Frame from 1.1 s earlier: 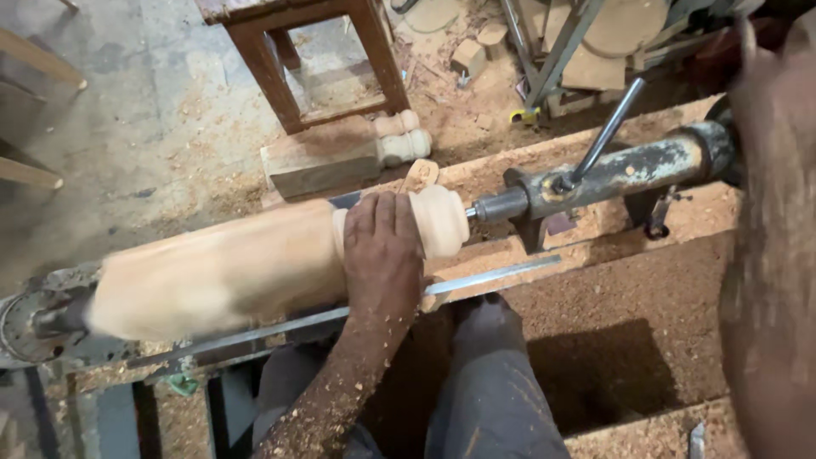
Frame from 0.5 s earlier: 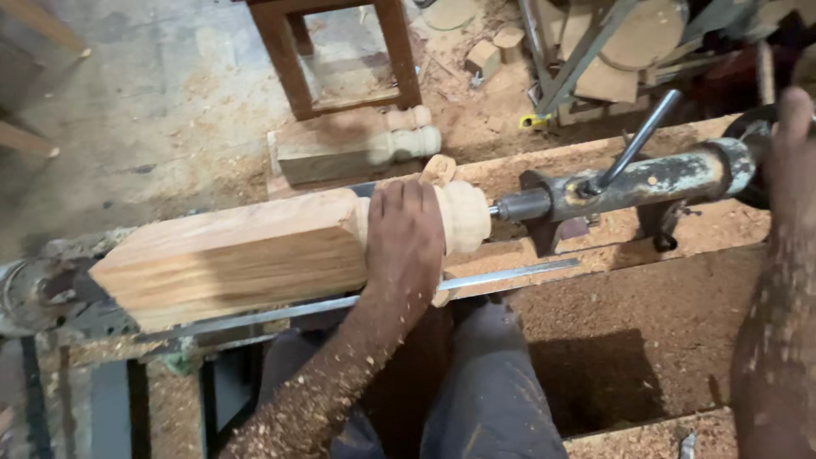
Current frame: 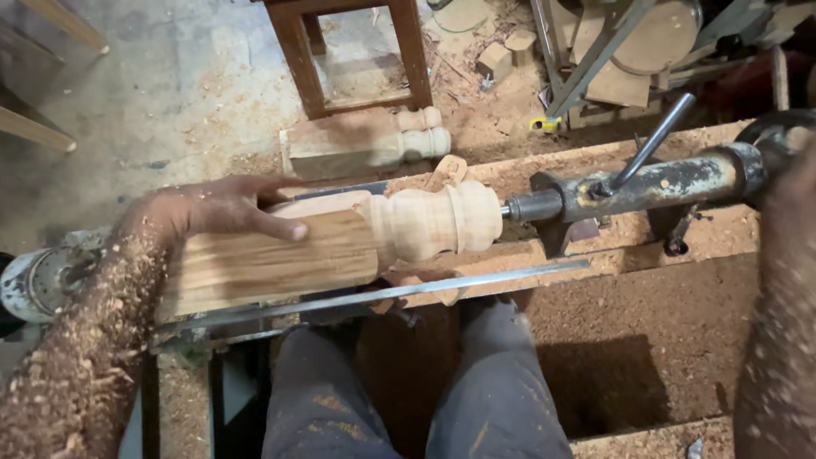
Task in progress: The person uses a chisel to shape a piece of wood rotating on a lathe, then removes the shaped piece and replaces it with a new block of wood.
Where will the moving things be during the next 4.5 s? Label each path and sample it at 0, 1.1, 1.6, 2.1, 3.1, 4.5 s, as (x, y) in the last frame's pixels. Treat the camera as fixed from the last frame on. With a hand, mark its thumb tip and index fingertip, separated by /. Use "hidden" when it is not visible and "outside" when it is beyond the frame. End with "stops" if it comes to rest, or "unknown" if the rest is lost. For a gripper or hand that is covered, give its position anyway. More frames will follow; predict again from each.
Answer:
turned wooden leg with square end: (319, 249) (329, 250) (341, 245) (331, 178) (366, 105) (366, 105)
black tailstock handwheel: (780, 153) (752, 147) (774, 155) (796, 163) stops
left hand: (311, 243)/(301, 185) (343, 280)/(293, 200) (340, 276)/(285, 199) (357, 198)/(312, 127) (480, 248)/(467, 241) (460, 232)/(436, 232)
right hand: (572, 126)/(575, 124) (608, 111)/(613, 115) (673, 64)/(678, 74) (708, 129)/(722, 134) (719, 102)/(730, 121) outside

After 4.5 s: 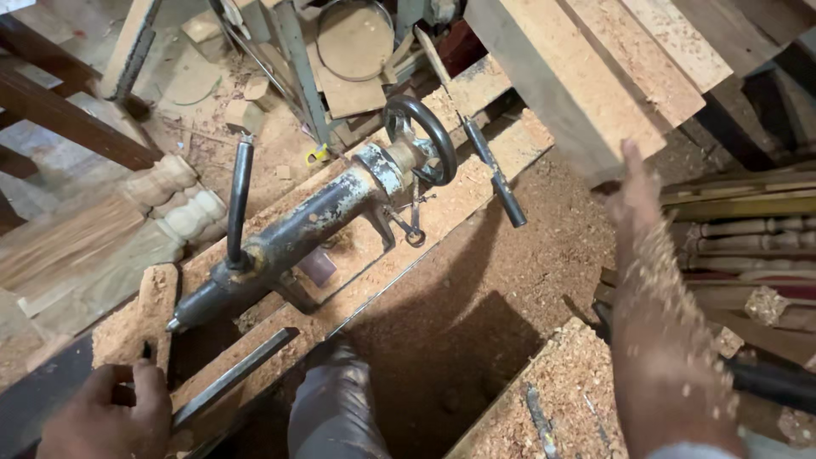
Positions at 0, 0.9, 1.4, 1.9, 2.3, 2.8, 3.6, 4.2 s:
rectangular wooden block: (561, 79) (508, 105) (538, 189) (522, 378) outside outside outside outside
left hand: (153, 367)/(137, 376) (161, 354)/(155, 368) (161, 354)/(160, 364) (149, 358)/(151, 358) outside outside outside outside
right hand: (630, 139)/(636, 161) (509, 131)/(557, 80) (520, 206)/(533, 191) (533, 424)/(555, 380) outside outside outside outside

